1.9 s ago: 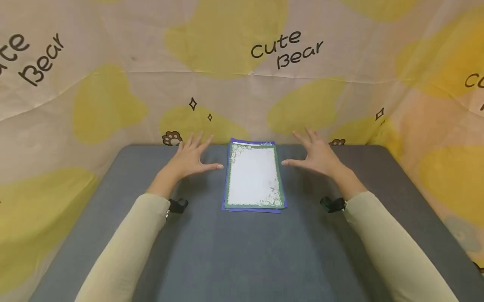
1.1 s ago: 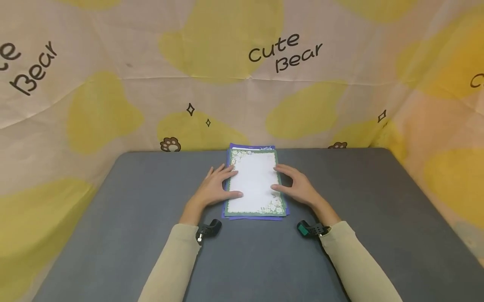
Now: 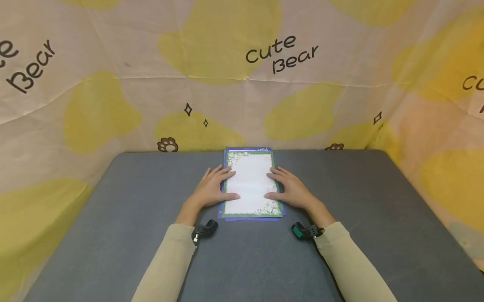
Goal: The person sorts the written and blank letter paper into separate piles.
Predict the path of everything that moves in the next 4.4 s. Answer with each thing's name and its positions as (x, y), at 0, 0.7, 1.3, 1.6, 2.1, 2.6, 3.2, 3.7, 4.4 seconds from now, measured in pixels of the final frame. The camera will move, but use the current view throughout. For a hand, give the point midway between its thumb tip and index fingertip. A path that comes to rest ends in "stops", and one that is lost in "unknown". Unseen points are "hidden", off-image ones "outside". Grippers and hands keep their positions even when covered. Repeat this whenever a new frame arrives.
green-bordered blank letter paper: (251, 183) (253, 178) (263, 171) (271, 169) (290, 166) (307, 173) (309, 177) stops
left hand: (234, 184) (235, 178) (242, 167) (245, 160) (266, 163) (282, 170) (286, 176) (285, 174) (236, 178)
right hand: (264, 185) (277, 163) (280, 159) (288, 157) (310, 158) (327, 166) (329, 173) (324, 169) (266, 179)

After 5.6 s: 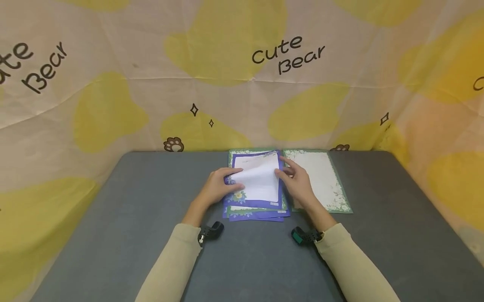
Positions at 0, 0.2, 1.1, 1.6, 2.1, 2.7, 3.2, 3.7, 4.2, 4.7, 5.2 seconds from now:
blue-bordered written letter paper: (256, 177) (256, 176) (212, 170) (196, 180) stops
green-bordered blank letter paper: (240, 152) (240, 152) (240, 152) (240, 152) (240, 152) (260, 179) (260, 177) (264, 172) (287, 168) (314, 171) (314, 177)
left hand: (240, 178) (238, 174) (190, 169) (175, 178) (190, 174) (249, 185) (244, 177) (245, 167) (261, 162) (288, 165) (289, 177)
right hand: (275, 164) (271, 163) (231, 166) (215, 177) (237, 177) (268, 186) (276, 163) (279, 160) (303, 159) (330, 164) (328, 174)

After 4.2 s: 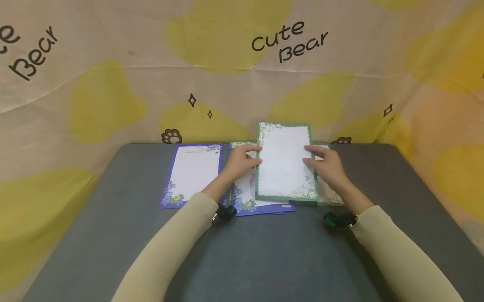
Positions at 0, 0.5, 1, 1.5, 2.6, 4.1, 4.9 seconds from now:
green-bordered blank letter paper: (286, 161) (314, 164) (314, 171) stops
blue-bordered written letter paper: (248, 190) (248, 190) (248, 190) (248, 190) (251, 176) (230, 160) (193, 167)
left hand: (260, 155) (288, 158) (288, 171) (268, 166) (244, 174) (211, 153) (171, 159)
right hand: (303, 153) (331, 157) (329, 168) (295, 170) (268, 168) (253, 152) (214, 161)

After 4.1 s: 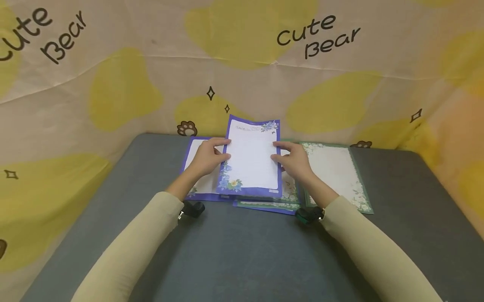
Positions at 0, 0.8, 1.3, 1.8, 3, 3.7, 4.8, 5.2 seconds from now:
blue-bordered written letter paper: (252, 157) (210, 161) (210, 168) stops
green-bordered blank letter paper: (288, 186) (288, 186) (288, 186) (288, 186) (271, 168) (284, 163) (336, 165) (334, 173)
left hand: (227, 148) (186, 152) (185, 164) (234, 158) (256, 164) (254, 150) (304, 159) (307, 169)
right hand: (270, 150) (229, 157) (230, 158) (272, 165) (291, 151) (296, 150) (352, 154) (351, 166)

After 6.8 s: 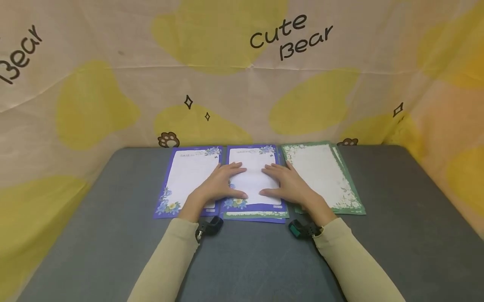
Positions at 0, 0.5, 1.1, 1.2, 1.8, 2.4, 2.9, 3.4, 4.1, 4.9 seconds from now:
blue-bordered written letter paper: (254, 177) (253, 172) (258, 168) (258, 168) (234, 167) (184, 178) stops
green-bordered blank letter paper: (255, 215) (255, 215) (255, 215) (255, 215) (255, 215) (255, 215) (255, 215) (255, 215) (245, 186) (254, 179)
left hand: (244, 182) (242, 172) (241, 162) (234, 155) (212, 159) (161, 170) (164, 177) (218, 176) (239, 180) (237, 159)
right hand: (258, 181) (270, 157) (271, 156) (271, 154) (254, 157) (206, 171) (209, 173) (255, 178) (264, 179) (275, 156)

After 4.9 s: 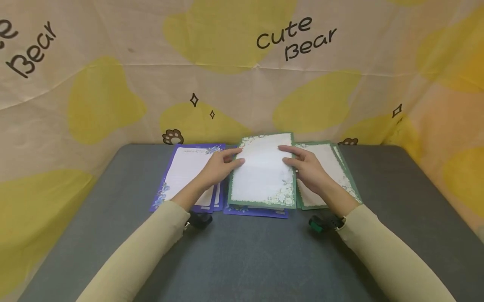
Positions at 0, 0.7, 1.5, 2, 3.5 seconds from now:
green-bordered blank letter paper: (264, 171) (312, 170) (320, 175) (323, 172) (323, 172)
blue-bordered written letter paper: (256, 212) (256, 212) (256, 212) (256, 212) (262, 170)
left hand: (242, 156) (286, 161) (293, 170) (245, 179) (230, 158)
right hand: (278, 153) (325, 159) (328, 163) (273, 178) (277, 151)

